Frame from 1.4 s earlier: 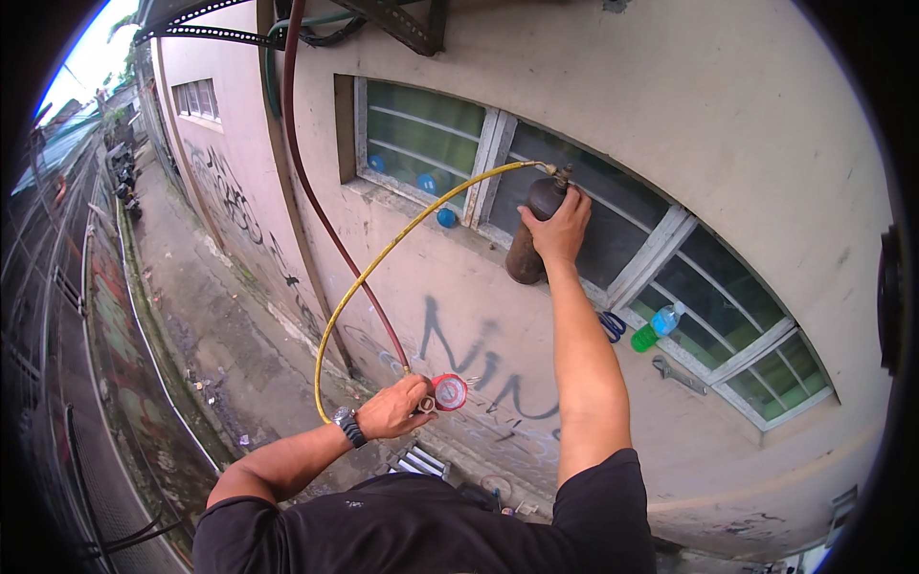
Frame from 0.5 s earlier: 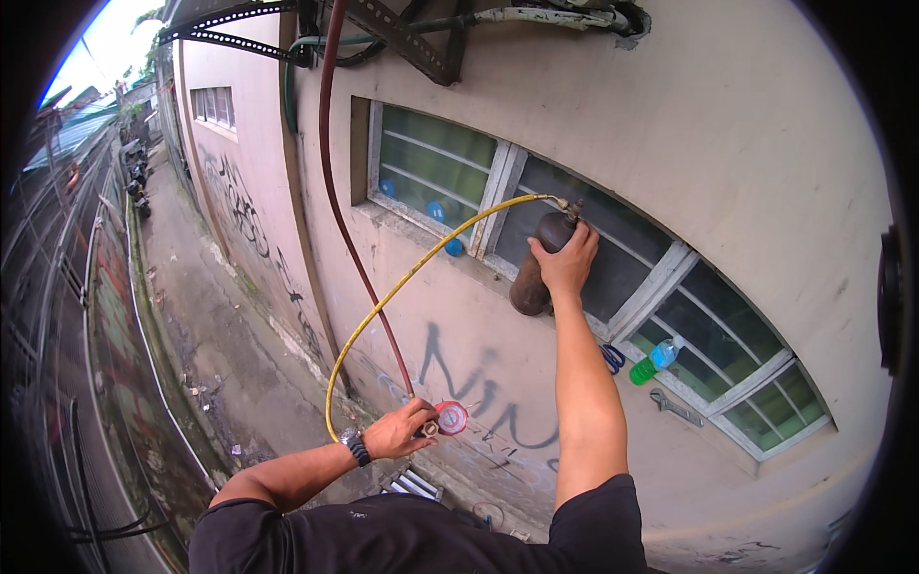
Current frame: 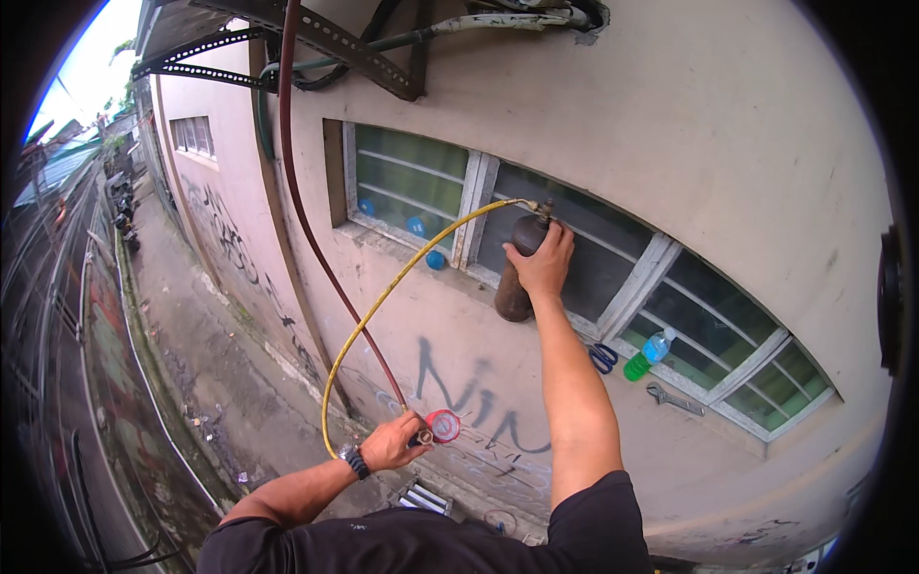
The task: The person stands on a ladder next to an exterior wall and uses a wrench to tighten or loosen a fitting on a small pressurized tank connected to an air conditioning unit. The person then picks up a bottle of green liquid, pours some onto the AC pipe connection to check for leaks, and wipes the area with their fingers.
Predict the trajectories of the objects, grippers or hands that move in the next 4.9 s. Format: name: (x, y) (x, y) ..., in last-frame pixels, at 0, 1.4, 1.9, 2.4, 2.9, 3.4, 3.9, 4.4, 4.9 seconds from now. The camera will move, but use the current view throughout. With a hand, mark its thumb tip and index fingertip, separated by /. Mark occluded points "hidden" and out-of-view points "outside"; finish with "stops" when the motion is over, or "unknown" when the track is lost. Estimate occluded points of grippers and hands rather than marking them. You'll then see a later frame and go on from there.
small rusty metal tank: (520, 271) (521, 268) (523, 270) (521, 273) (495, 283) (442, 269) (414, 256) (418, 268) (432, 285)
red pressure gauge with valve: (438, 428) (404, 409) (378, 391) (328, 442) stops
yellow hose: (376, 306) (402, 320) (387, 314) (343, 350) (343, 350) (307, 374) (284, 377) (302, 379) (313, 386)
dark red hose: (302, 218) (344, 235) (327, 238) (323, 257) stops
left hand: (429, 449)/(423, 431) (412, 440)/(413, 428) (391, 436)/(394, 424) (318, 293)/(321, 283) (398, 182)/(400, 173) (428, 171)/(429, 150) (393, 135)/(395, 141) (403, 154)/(409, 148) (420, 180)/(421, 162)
right hand: (511, 247)/(552, 221) (514, 243)/(554, 218) (513, 246)/(555, 220) (512, 254)/(553, 222) (483, 246)/(528, 206) (415, 230)/(465, 171) (380, 215)/(430, 143) (389, 232)/(433, 163) (399, 246)/(442, 181)

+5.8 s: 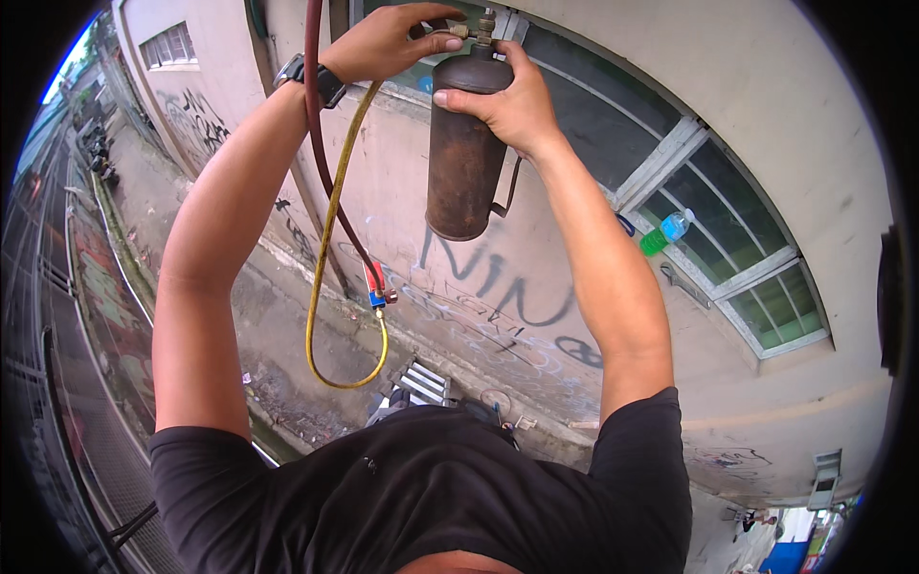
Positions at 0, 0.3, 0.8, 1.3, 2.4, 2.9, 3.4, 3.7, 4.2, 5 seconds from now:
small rusty metal tank: (465, 148) (482, 152) (487, 157) (513, 140) (527, 116) (518, 119) (539, 128) (544, 141) (542, 141) (554, 146)
yellow hose: (319, 261) (452, 116) stops
silver adjustable wrench: (685, 286) (685, 286) (685, 286) (685, 286) (685, 285) (685, 275) (665, 204) (641, 143) (635, 133) (628, 166)
left hand: (444, 31)/(438, 20) (295, 78)/(310, 71) (431, 166)/(417, 128) (555, 76)/(530, 87) (548, 61)/(536, 68) (547, 64)/(523, 69) (567, 88)/(547, 86) (572, 112)/(567, 95) (573, 114)/(565, 97) (578, 122)/(572, 106)
right hand: (438, 101)/(483, 49) (458, 109)/(507, 57) (459, 121)/(512, 72) (493, 118)/(545, 87) (675, 295)/(678, 279) (682, 292)/(688, 278) (652, 202)/(661, 186) (611, 121)/(610, 136) (607, 109)/(603, 124) (602, 130)/(591, 141)

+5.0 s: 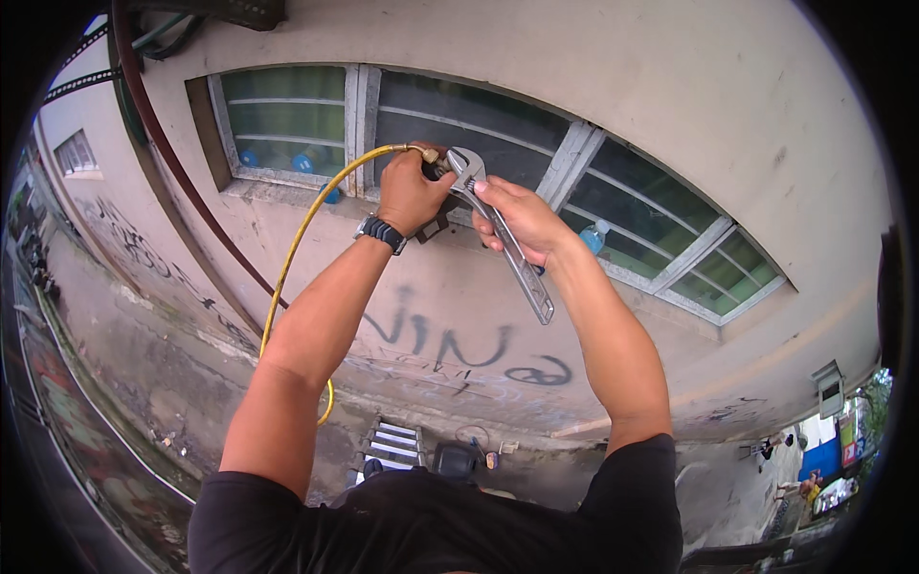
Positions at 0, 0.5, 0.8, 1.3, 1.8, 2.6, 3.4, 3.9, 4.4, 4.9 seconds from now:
small rusty metal tank: (431, 210) (425, 222) (431, 220) hidden hidden (434, 195) (434, 196) (441, 192) (420, 197) (402, 322)
yellow hose: (284, 270) (284, 270) (284, 270) (284, 270) (284, 270) (284, 270) (284, 270) (284, 270) (284, 270) (266, 462)
silver adjustable wrench: (501, 232) (476, 259) (474, 270) (451, 274) (448, 269) (640, 318) (618, 290) stops
left hand: (450, 173)/(441, 157) (439, 183)/(430, 159) (443, 192)/(434, 167) (436, 183)/(428, 164) (417, 174)/(411, 155) (452, 150)/(430, 143) (457, 147)/(430, 143) (462, 152)/(431, 146) (412, 179)/(407, 141) (363, 235)/(365, 253)
right hand: (473, 183)/(464, 198) (457, 197)/(440, 209) (454, 204)/(439, 213) (441, 198)/(432, 210) (425, 188)/(413, 201) (611, 319)/(618, 294) (605, 296)/(602, 275) (421, 231)/(461, 194) (400, 226)/(440, 194) (402, 322)/(421, 282)

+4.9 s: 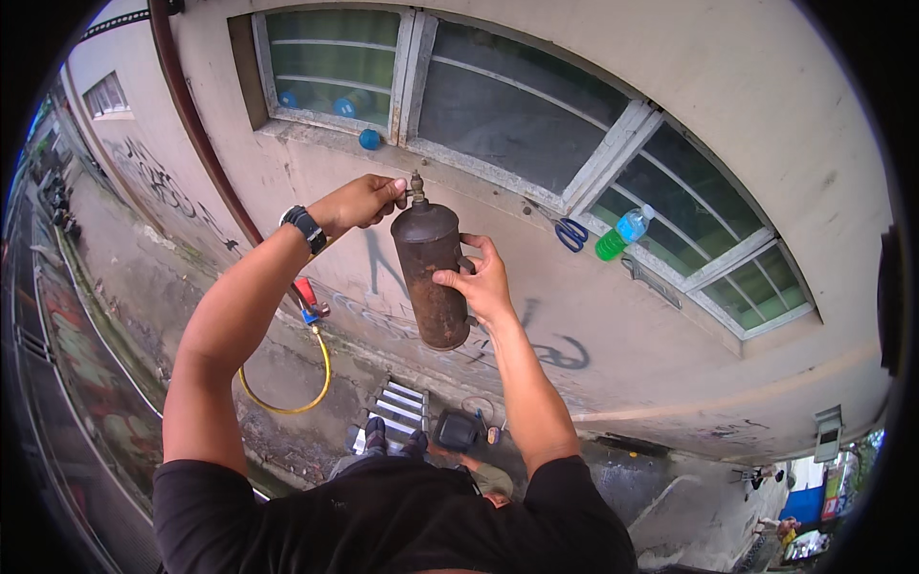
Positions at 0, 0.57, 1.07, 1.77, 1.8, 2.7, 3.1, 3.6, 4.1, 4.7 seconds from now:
small rusty metal tank: (432, 276) (444, 315) (454, 343) (457, 365) (457, 367) (475, 375) (499, 408) (502, 435) hidden hidden
yellow hose: (266, 406) (298, 422) (316, 432) (320, 452) (319, 451) (348, 442) (345, 382) (340, 346) (358, 401) (334, 417)
left hand: (405, 180)/(403, 199) (422, 240)/(420, 245) (437, 282)/(430, 284) (437, 321)/(433, 319) (437, 322)/(432, 322) (440, 308)/(434, 314) (439, 223)/(433, 218) (431, 215)/(429, 207) (440, 219)/(438, 211) (383, 284)/(384, 258)
right hand: (433, 275)/(458, 238) (442, 317)/(467, 284) (454, 346)/(478, 321) (456, 370)/(478, 352) (456, 371)/(478, 354) (479, 376)/(496, 367) (493, 409)/(514, 399) (497, 447)/(517, 441) (498, 449)/(510, 439) (494, 219)/(499, 202)

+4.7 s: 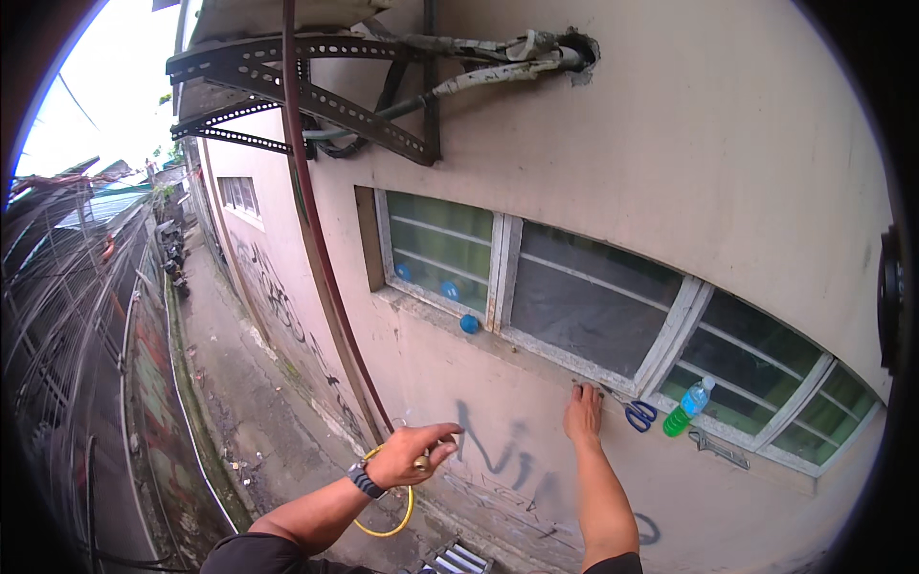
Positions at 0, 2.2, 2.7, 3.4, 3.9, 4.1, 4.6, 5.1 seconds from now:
yellow hose: (385, 534) (253, 388) (223, 401) (413, 553) stops
plastic bottle of green liquid: (688, 408) (698, 411) (681, 413) (496, 482) (475, 482) (471, 487) (456, 483) (451, 487)
blue-handled scissors: (633, 410) (633, 410) (633, 410) (633, 410) (633, 410) (633, 410) (629, 410) (593, 460)
left hand: (455, 448)/(460, 428) (309, 155)/(286, 125) (316, 207)/(297, 160) (487, 515)/(481, 450) (490, 495)/(481, 464) (485, 499)/(480, 466) (470, 496)/(462, 466) (464, 500)/(455, 473)
right hand: (572, 402)/(577, 387) (683, 413)/(708, 411) (669, 415)/(692, 408) (487, 502)/(511, 482) (612, 427)/(637, 402) (638, 432)/(657, 404) (641, 427)/(646, 406) (610, 472)/(603, 460)

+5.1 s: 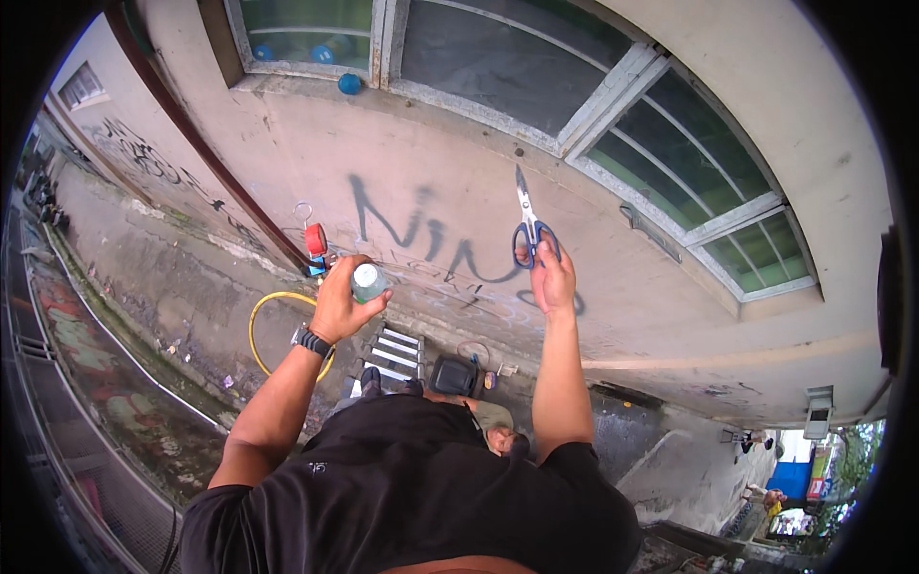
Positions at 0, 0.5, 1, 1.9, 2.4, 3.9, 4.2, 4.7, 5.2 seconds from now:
plastic bottle of green liquid: (368, 284) (438, 319) (426, 320) (383, 294) (382, 296) (337, 289) (345, 287) (357, 280) (360, 277)
blue-handled scissors: (531, 230) (454, 265) (459, 260) (448, 287) (440, 293) (408, 280) (405, 277) (412, 259) (391, 283)
left hand: (385, 295)/(367, 263) (452, 340)/(458, 289) (439, 345)/(447, 302) (389, 314)/(397, 272) (384, 315)/(392, 273) (364, 298)/(365, 261) (368, 305)/(370, 264) (379, 295)/(367, 254) (374, 291)/(367, 251)
right hand: (545, 243)/(533, 228) (482, 277)/(463, 267) (473, 277)/(458, 276) (470, 300)/(468, 286) (467, 305)/(463, 287) (435, 290)/(437, 277) (436, 285)/(438, 269) (450, 274)/(446, 251) (444, 297)/(430, 270)

